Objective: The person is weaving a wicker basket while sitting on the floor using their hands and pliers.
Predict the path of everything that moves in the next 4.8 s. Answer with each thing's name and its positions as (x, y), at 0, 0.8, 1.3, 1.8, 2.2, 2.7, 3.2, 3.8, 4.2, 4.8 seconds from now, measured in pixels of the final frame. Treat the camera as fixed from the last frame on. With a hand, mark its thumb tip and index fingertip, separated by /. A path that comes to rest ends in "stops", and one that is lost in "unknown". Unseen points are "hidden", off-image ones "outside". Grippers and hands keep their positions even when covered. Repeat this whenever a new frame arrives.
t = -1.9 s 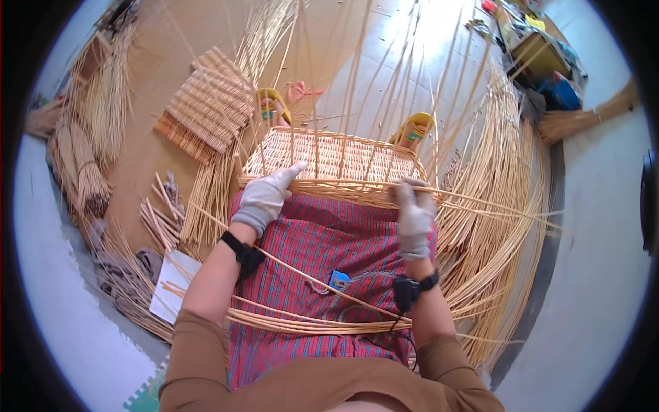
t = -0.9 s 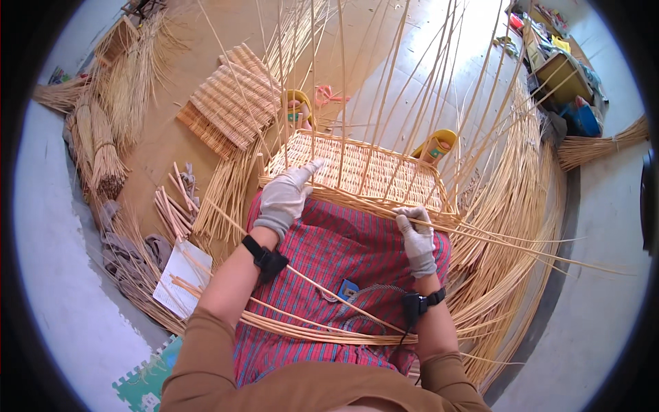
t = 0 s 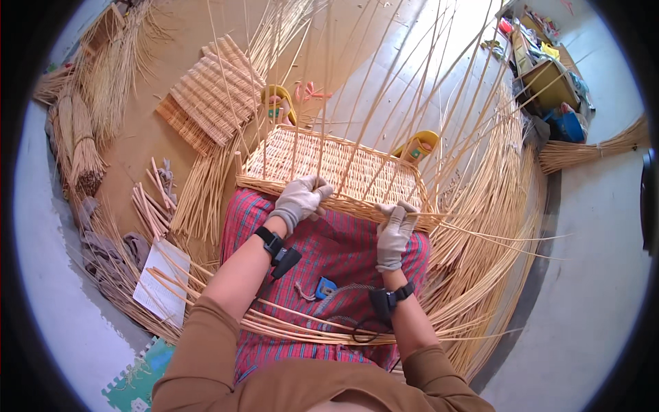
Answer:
rectangular wicker basket with upright stakes: (334, 172) (348, 174) (358, 183) (379, 186) (356, 179) (347, 176) (362, 162) (360, 136) (355, 144) (340, 185)
long thin wicker strand: (427, 214) (421, 110) (476, 214) (491, 238) (447, 118) (458, 227) (476, 202) hidden hidden hidden
left hand: (332, 188)/(325, 189) (370, 193)/(362, 200) (384, 195)/(369, 189) (376, 173)/(364, 176) (401, 199)/(392, 201) (399, 216)/(395, 193) (309, 165)/(316, 133) (312, 139)/(322, 114) (310, 151)/(317, 115) (286, 196)/(298, 172)
right hand: (403, 202)/(399, 200) (404, 155)/(422, 128) (439, 214)/(438, 210) (457, 223)/(463, 222) (438, 152)/(450, 135) (404, 218)/(408, 199) (339, 193)/(365, 156) (351, 150)/(372, 124) (323, 151)/(349, 124) (338, 342)/(336, 332)

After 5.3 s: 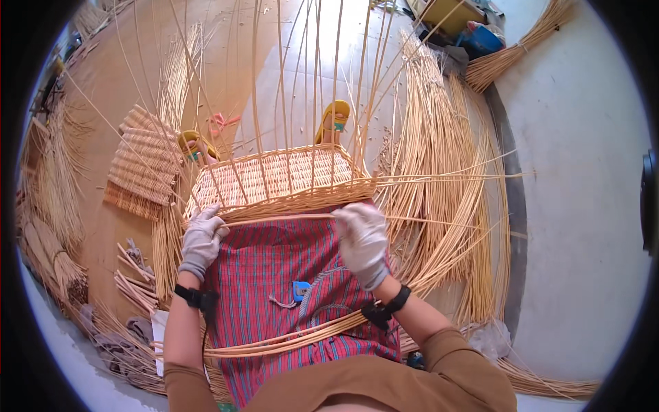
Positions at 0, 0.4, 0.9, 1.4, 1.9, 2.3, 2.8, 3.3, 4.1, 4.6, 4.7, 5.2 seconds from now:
rectangular wicker basket with upright stakes: (278, 183) (251, 182) (244, 184) (249, 184) (258, 181) (262, 183) (253, 181) (248, 186) (267, 183) (258, 186) (261, 184) (265, 183)
long thin wicker strand: (355, 215) (317, 189) (330, 200) (325, 210) (253, 364) (245, 359) (244, 336) (294, 192) (185, 124) (307, 189) (310, 188) (330, 185)
left hand: (228, 229)/(224, 224) (203, 222)/(198, 210) (193, 223)/(195, 214) (170, 222)/(166, 212) (161, 231)/(171, 214) (188, 224)/(185, 216) (171, 190)/(190, 205) (168, 187)/(189, 206) (207, 215)/(199, 207) (209, 206)/(200, 208) (208, 199)/(196, 209) (228, 190)/(226, 194)
right hand: (339, 223)/(339, 218) (292, 199)/(288, 195) (332, 197)/(332, 195) (326, 204)/(327, 199) (191, 319)/(180, 309) (187, 307)/(173, 295) (199, 297)/(188, 290) (249, 201)/(253, 205) (204, 176)/(187, 148) (279, 200)/(276, 196) stops

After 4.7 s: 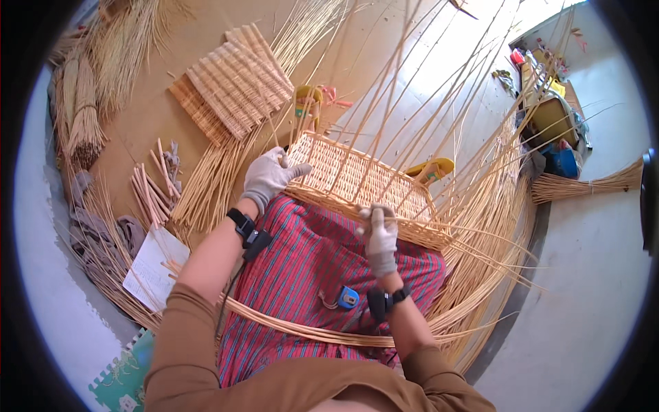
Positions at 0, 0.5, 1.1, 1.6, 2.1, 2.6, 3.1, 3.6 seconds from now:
long thin wicker strand: (410, 221) (419, 225) (381, 105) (449, 246) (451, 239) (467, 246) (478, 261) (454, 250)
left hand: (309, 170)/(284, 168) (337, 176)/(329, 177) (334, 186)/(330, 191) (374, 202)/(368, 196) (372, 205)/(365, 205) (402, 215)/(396, 213) (405, 220)/(401, 213) (412, 238)/(431, 226)
right hand: (375, 212)/(371, 207) (374, 210)/(369, 204) (380, 151)/(398, 120) (417, 225)/(419, 222) (430, 225)/(436, 216) (443, 236)/(445, 233) (460, 244)/(457, 240) (446, 233)/(462, 214)

